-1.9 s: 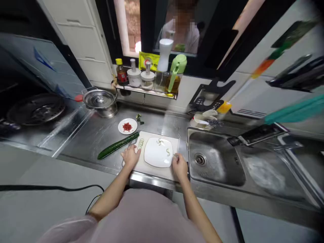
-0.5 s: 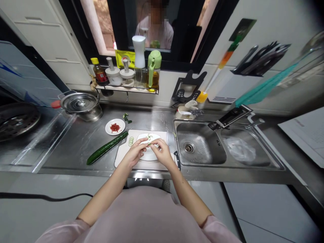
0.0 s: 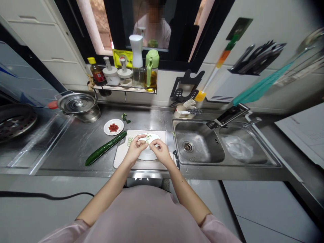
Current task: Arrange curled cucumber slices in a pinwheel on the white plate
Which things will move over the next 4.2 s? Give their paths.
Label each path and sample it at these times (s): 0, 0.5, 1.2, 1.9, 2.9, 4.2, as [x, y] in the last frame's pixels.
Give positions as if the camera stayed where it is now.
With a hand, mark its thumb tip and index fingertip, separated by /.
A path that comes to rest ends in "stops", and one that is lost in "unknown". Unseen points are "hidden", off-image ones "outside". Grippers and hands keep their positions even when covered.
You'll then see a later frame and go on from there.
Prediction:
thin cucumber slice: [148, 143] [148, 143] [148, 143] [156, 144] stops
left hand: [149, 144]/[146, 136] [149, 143]/[146, 136] [148, 144]/[147, 140] [155, 145]/[154, 144] stops
right hand: [151, 145]/[151, 146] [151, 144]/[151, 147] [149, 143]/[151, 146] [159, 142]/[158, 143] [160, 143]/[159, 143] [162, 142]/[160, 142]

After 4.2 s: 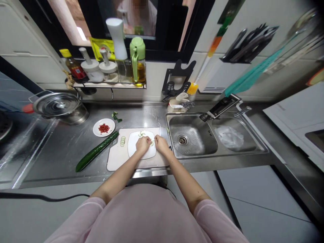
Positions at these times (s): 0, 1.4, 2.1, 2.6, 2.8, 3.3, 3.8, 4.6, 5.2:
thin cucumber slice: [122, 145] [122, 145] [122, 145] [126, 144] [132, 143] [136, 142] [138, 141] stops
left hand: [150, 141]/[150, 141] [136, 147]/[136, 146] [122, 144]/[120, 144] [126, 142]/[124, 142] [132, 142]/[130, 140] [134, 139]/[134, 138] [138, 141]/[138, 138] stops
right hand: [156, 139]/[154, 139] [164, 144]/[162, 144] [160, 145]/[159, 145] [157, 144]/[156, 144] [145, 143]/[144, 141] [140, 140]/[140, 142] [141, 142]/[140, 144] [142, 143]/[139, 139] [141, 144]/[140, 144]

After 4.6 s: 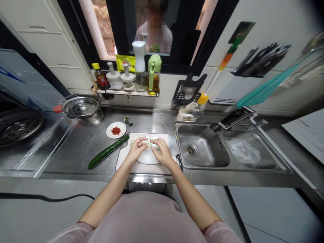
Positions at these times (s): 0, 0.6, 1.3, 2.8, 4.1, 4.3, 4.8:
thin cucumber slice: [149, 144] [150, 145] [150, 146] [149, 157] stops
left hand: [148, 145]/[147, 139] [149, 145]/[147, 140] [151, 145]/[148, 138] [147, 157]/[150, 155] [148, 156]/[148, 157] stops
right hand: [152, 147]/[150, 143] [152, 148]/[150, 148] [151, 147]/[152, 151] [151, 158]/[151, 157] [150, 161]/[149, 158] stops

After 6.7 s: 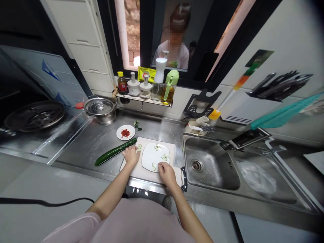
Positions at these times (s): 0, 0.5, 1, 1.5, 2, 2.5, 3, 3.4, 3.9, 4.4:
thin cucumber slice: [139, 150] [146, 152] [151, 154] [152, 153] [153, 151] [153, 163] [153, 165] stops
left hand: [138, 151]/[137, 150] [146, 150]/[144, 149] [150, 150]/[150, 154] [151, 152]/[151, 149] [152, 151]/[152, 148] [151, 163]/[151, 162] [149, 165]/[150, 166] [152, 165]/[150, 165] stops
right hand: [160, 165]/[158, 166] [159, 159]/[157, 157] [154, 153]/[153, 155] [154, 154]/[154, 156] [153, 152]/[155, 155] [157, 162]/[156, 163] [156, 164]/[155, 165] [156, 164]/[156, 164] [157, 165]/[157, 165] [157, 165]/[158, 167]

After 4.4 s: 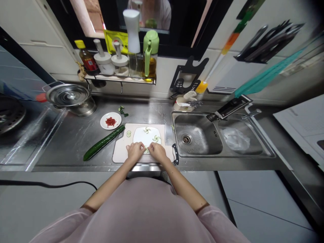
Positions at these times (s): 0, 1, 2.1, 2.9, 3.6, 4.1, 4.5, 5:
thin cucumber slice: [129, 135] [129, 135] [129, 135] [134, 135] [145, 135] stops
left hand: [145, 148]/[143, 148] [145, 148]/[144, 148] [127, 139]/[127, 138] [134, 134]/[133, 134] [144, 134]/[143, 133] [144, 132]/[145, 132] [143, 135]/[143, 132] [143, 135]/[141, 130]
right hand: [149, 147]/[150, 149] [148, 150]/[148, 150] [168, 145]/[166, 144] [161, 144]/[160, 143] [148, 135]/[148, 137] [148, 135]/[146, 136] [146, 137]/[144, 137] [145, 137]/[144, 139]

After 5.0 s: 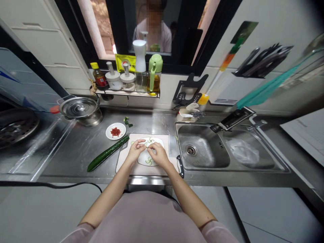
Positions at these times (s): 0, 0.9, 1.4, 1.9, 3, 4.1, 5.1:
thin cucumber slice: hidden hidden hidden hidden hidden [134, 142] [148, 147]
left hand: [147, 146]/[145, 141] [140, 148]/[142, 144] [140, 147]/[142, 147] [141, 147]/[142, 147] [134, 145]/[135, 143] [133, 143]/[132, 142] [146, 144]/[148, 145]
right hand: [149, 148]/[148, 150] [143, 148]/[143, 150] [145, 150]/[143, 148] [144, 151]/[142, 148] [145, 149]/[144, 147] [161, 158]/[159, 157] [152, 146]/[150, 147]

